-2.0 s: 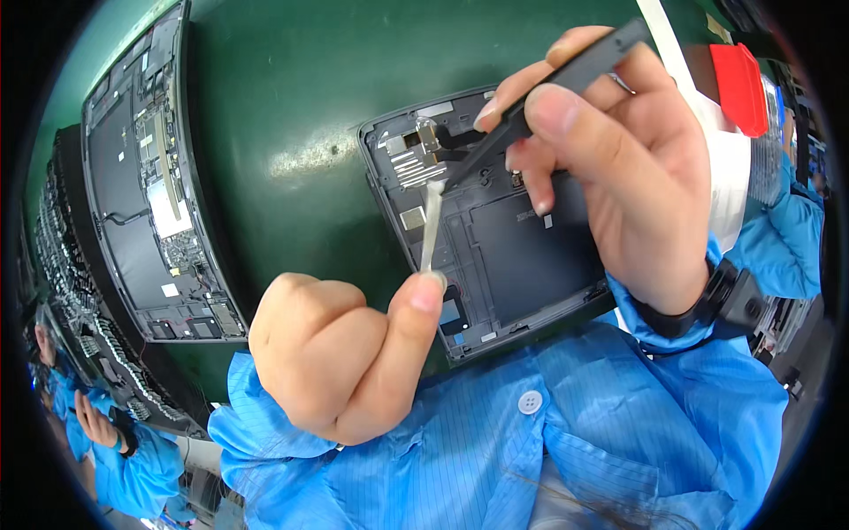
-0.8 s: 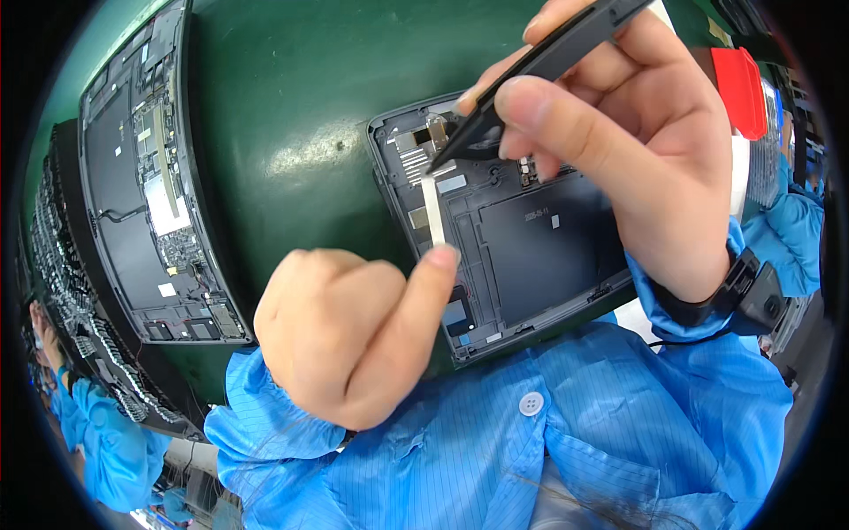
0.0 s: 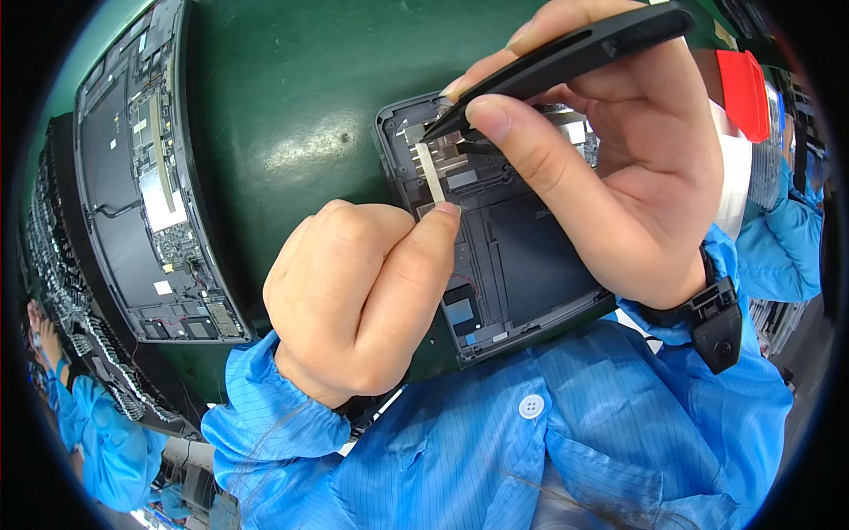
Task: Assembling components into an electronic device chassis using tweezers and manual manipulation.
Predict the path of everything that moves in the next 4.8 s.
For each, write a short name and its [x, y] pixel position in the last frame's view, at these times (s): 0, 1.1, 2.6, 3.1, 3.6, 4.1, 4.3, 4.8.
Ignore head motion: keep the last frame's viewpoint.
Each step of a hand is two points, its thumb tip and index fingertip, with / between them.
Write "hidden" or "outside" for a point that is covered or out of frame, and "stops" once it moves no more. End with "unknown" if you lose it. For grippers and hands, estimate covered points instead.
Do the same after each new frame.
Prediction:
black tweezers: [557, 64] [571, 138] [555, 154] [553, 152] [563, 156] [581, 137] [547, 136] [737, 157]
thin silver tape strip: [431, 175] [429, 166] [429, 167] [438, 161] [428, 168] [477, 155] [413, 163] hidden
left hand: [422, 254]/[435, 205] [421, 224]/[435, 209] [418, 223]/[413, 208] unknown
right hand: [497, 130]/[517, 33] [501, 158]/[548, 99] [478, 158]/[503, 115] [458, 149]/[496, 121] [473, 172]/[516, 130] [504, 157]/[570, 138] [478, 153]/[498, 111] [693, 164]/[743, 122]

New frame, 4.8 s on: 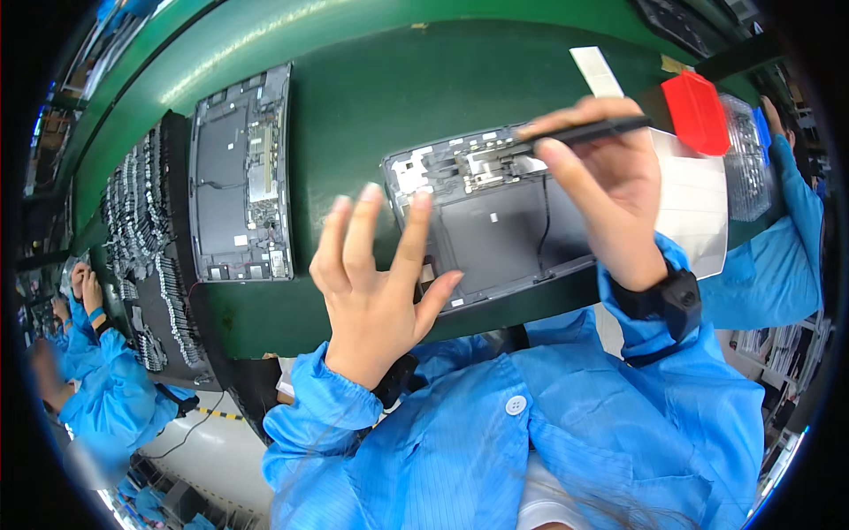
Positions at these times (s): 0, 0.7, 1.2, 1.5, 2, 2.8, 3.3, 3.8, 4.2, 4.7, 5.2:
black tweezers: [577, 135] [727, 220] [702, 224] [700, 154] [668, 129] [664, 137] [664, 136] [669, 135] [667, 136] [718, 167] [754, 249]
thin silver tape strip: hidden hidden hidden hidden hidden hidden hidden hidden hidden [675, 176] [680, 268]
left hand: [441, 267]/[412, 200] [641, 301]/[651, 233] [650, 244]/[653, 176] [655, 248]/[653, 185] [651, 249]/[652, 186] [647, 260]/[648, 193] unknown
right hand: [545, 152]/[571, 111] [735, 218]/[729, 207] [697, 223]/[693, 213] [703, 144]/[683, 148] [657, 139]/[650, 125] [653, 147]/[651, 127] [650, 146]/[651, 132] [657, 142]/[657, 132] [653, 142]/[654, 131] [702, 172]/[705, 154] [753, 262]/[752, 225]

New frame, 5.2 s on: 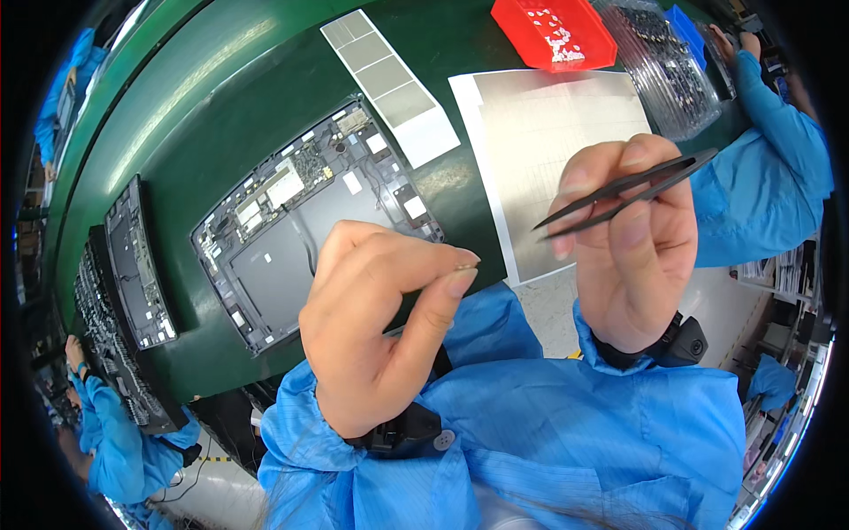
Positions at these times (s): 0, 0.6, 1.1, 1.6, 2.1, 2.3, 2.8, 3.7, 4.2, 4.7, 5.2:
black tweezers: [626, 192] [565, 281] [574, 291] [552, 256] [358, 214] [259, 158] [236, 174] [226, 178] [227, 175] [227, 177] [243, 175]
thin silver tape strip: [466, 266] [446, 332] [415, 275] [430, 296] [316, 315] [230, 225] [213, 242] [207, 238] [212, 233] [213, 230] [216, 221]
left hand: [451, 277]/[453, 264] [435, 322]/[440, 307] [404, 282]/[401, 270] [427, 295]/[424, 281] [276, 315]/[267, 260] [239, 315]/[223, 288] [231, 312]/[223, 284] [227, 310]/[218, 281] [238, 306]/[217, 263] [248, 307]/[222, 257] [248, 297]/[219, 242]
right hand: [625, 220]/[612, 144] [542, 325]/[548, 229] [582, 339]/[555, 248] [511, 292]/[526, 212] [358, 252]/[352, 150] [250, 151]/[251, 135] [239, 199]/[229, 158] [227, 209]/[222, 168] [228, 209]/[220, 170] [226, 210]/[217, 173] [237, 207]/[227, 171]

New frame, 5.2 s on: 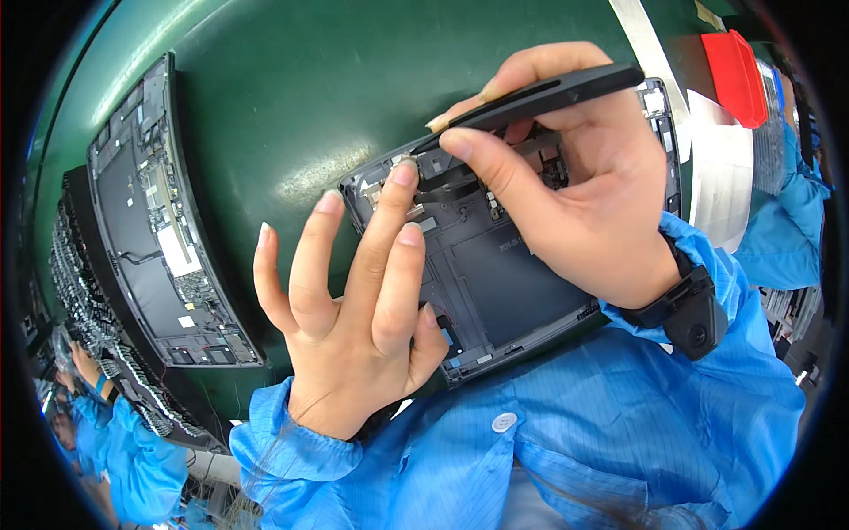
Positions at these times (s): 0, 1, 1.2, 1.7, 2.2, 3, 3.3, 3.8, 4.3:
black tweezers: [528, 103] [751, 251] [747, 218] [659, 177] hidden hidden hidden hidden [714, 230]
open dark tablet chassis: [507, 236] [574, 232] [577, 231] [556, 212] hidden hidden hidden hidden hidden
open dark tablet chassis: hidden hidden hidden hidden outside outside outside outside [543, 169]
left hand: [428, 296]/[410, 208] [454, 283]/[389, 178] [430, 333]/[270, 221] [400, 254]/[376, 201] [293, 177]/[272, 119] [505, 179]/[484, 121] [507, 191]/[487, 132] [506, 187]/[491, 137] [464, 394]/[393, 266]
right hand: [465, 148]/[486, 79] [747, 250]/[751, 237] [749, 210]/[729, 203] [642, 191]/[629, 194] unknown

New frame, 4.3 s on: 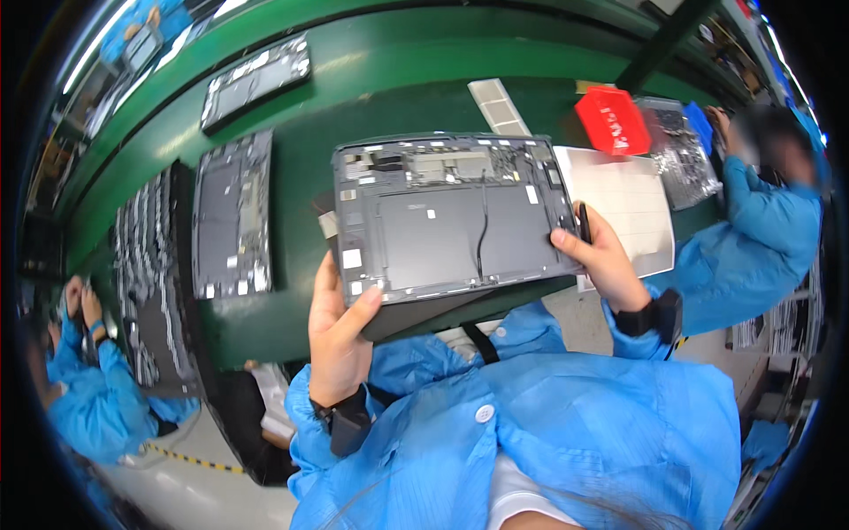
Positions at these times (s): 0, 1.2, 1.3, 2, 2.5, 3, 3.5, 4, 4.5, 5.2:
black tweezers: [584, 225] [613, 168] [612, 161] [551, 154] [613, 191] [667, 280] [659, 293] [678, 172] [666, 172] [638, 225]
open dark tablet chassis: [454, 216] [448, 242] stops
narrow sheet of gray tape strips: [499, 109] [499, 109] [499, 109] [518, 136] [586, 180] [594, 267] [605, 290] [606, 239] [602, 216] [594, 252]
left hand: [373, 286]/[354, 235] [423, 304]/[409, 250] [449, 313]/[446, 259] [514, 176]/[507, 146] [580, 193]/[586, 151] [584, 289]/[556, 223] [587, 296]/[572, 287] [595, 218]/[581, 206] [591, 198]/[581, 199] [564, 245]/[561, 238]
right hand: [553, 235]/[549, 220] [614, 162]/[593, 169] [608, 164]/[592, 162] [546, 164]/[555, 172] [616, 183]/[615, 169] [603, 282]/[618, 252] [601, 297]/[606, 279] [651, 191]/[640, 184] [655, 176]/[646, 156] [587, 246]/[595, 242]

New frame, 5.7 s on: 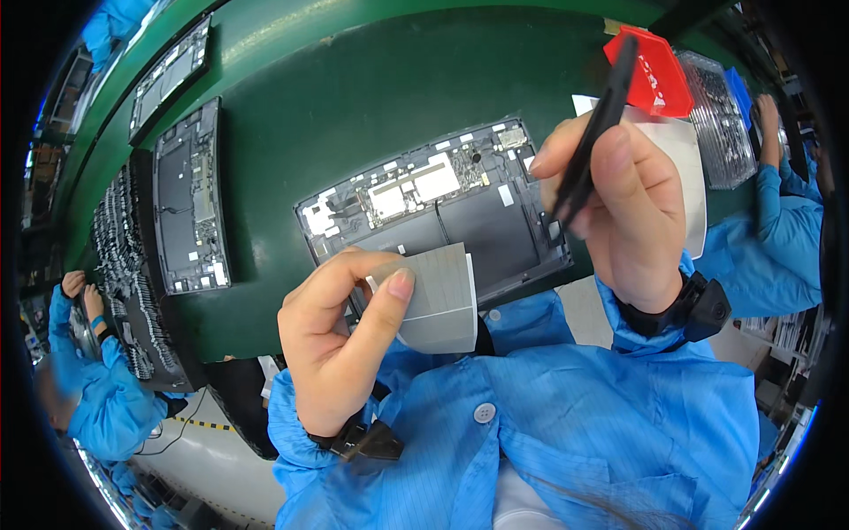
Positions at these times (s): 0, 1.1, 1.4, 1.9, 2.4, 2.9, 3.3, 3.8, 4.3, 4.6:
black tweezers: [597, 132] [589, 196] [680, 145] [619, 99] [641, 100] [587, 74] [558, 80] [583, 113] [505, 121] [556, 102]
narrow sheet of gray tape strips: [431, 298] [465, 299] [540, 228] [498, 146] [378, 172] [301, 118] [288, 113] stops
thin silver tape strip: hidden hidden hidden hidden [535, 109] [480, 133] [450, 160] [445, 187] [387, 198] [441, 159]
thin silver tape strip: hidden hidden hidden hidden [464, 89] [443, 136] [426, 176] [406, 224] [313, 236] [274, 115]
left hand: [399, 280]/[403, 275] [433, 274]/[437, 272] [234, 155]/[257, 136] [514, 126]/[523, 90] [390, 117]/[402, 114] [300, 67]/[291, 60] [404, 165]/[430, 175] [375, 215]/[386, 221] [291, 235]/[304, 237] [251, 99]/[253, 113]
right hand: [614, 127]/[539, 160] [574, 224]/[561, 177] [679, 159]/[649, 118] [614, 111]/[586, 93] [645, 98]/[622, 76] [584, 74]/[560, 59] [561, 94]/[533, 61] [580, 132]/[561, 86] [487, 141]/[475, 102] [549, 113]/[536, 81]

